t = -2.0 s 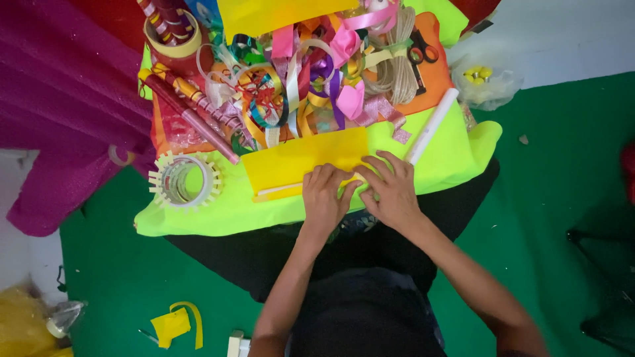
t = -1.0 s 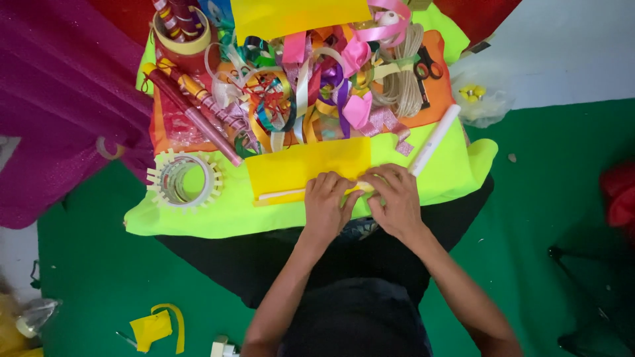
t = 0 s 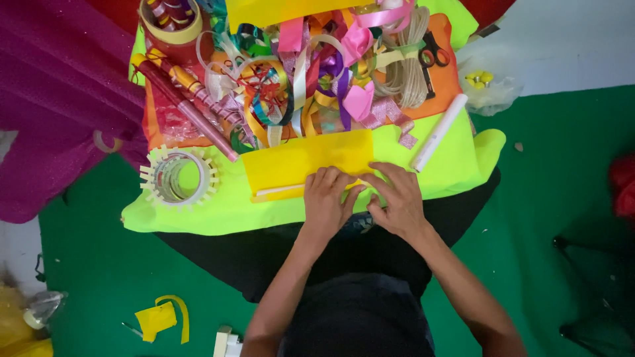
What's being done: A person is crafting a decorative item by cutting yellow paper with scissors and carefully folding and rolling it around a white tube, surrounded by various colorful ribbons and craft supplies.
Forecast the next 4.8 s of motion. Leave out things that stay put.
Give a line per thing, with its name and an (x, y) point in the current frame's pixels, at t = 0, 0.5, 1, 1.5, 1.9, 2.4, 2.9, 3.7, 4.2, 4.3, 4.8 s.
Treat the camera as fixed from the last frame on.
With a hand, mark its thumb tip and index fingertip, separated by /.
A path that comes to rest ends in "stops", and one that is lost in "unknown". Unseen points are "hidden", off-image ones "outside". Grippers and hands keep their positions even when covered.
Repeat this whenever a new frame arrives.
left hand: (364, 186)/(356, 178) (364, 186)/(356, 177) (365, 186)/(356, 178) (368, 185)/(359, 179) (368, 185)/(361, 178) (295, 190)/(294, 183) (282, 188)/(283, 185) (282, 187)/(279, 189) (278, 186)/(277, 190) (278, 186)/(276, 191) (268, 193)/(271, 190)
right hand: (372, 192)/(361, 176) (371, 192)/(359, 177) (368, 197)/(361, 178) (376, 189)/(364, 179) (373, 184)/(362, 182) (373, 182)/(363, 180) (373, 182)/(363, 179) (371, 187)/(360, 177) (295, 195)/(286, 192) stops

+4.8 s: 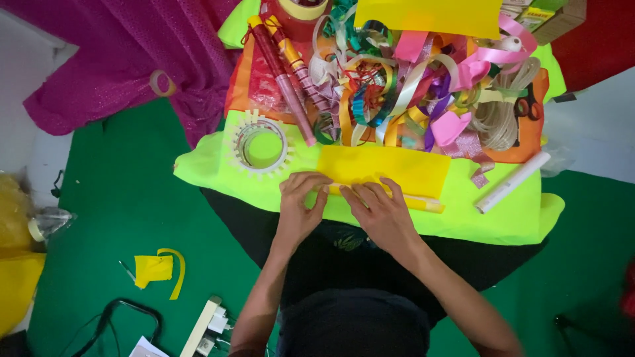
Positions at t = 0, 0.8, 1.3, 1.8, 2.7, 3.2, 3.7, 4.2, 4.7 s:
small piece of masking tape: hidden hidden (256, 117) (250, 121) (335, 190) stops
right hand: (351, 199)/(345, 190) (291, 145)/(286, 137) (260, 120)/(261, 115) (260, 120)/(256, 116) (340, 191)/(344, 188) (339, 190)/(343, 188) (340, 190)/(343, 187) (341, 188)/(344, 187) (340, 186)/(342, 181)

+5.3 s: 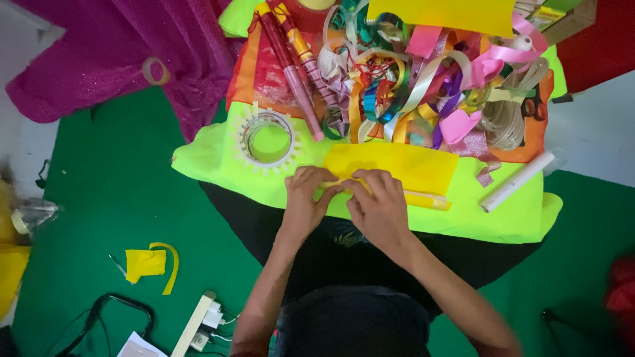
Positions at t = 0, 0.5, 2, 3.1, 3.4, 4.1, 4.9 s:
right hand: (355, 191)/(344, 184) (344, 191)/(338, 180) (339, 189)/(340, 180) (346, 195)/(344, 175) (400, 204)/(397, 189) (390, 193)/(390, 189) (392, 189)/(393, 191)

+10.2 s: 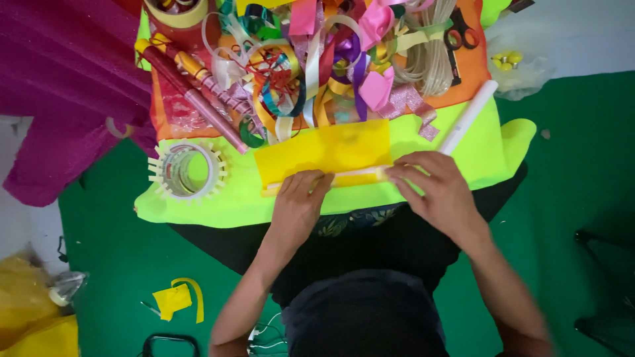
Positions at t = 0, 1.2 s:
right hand: (395, 179)/(390, 175) (378, 179)/(379, 170)

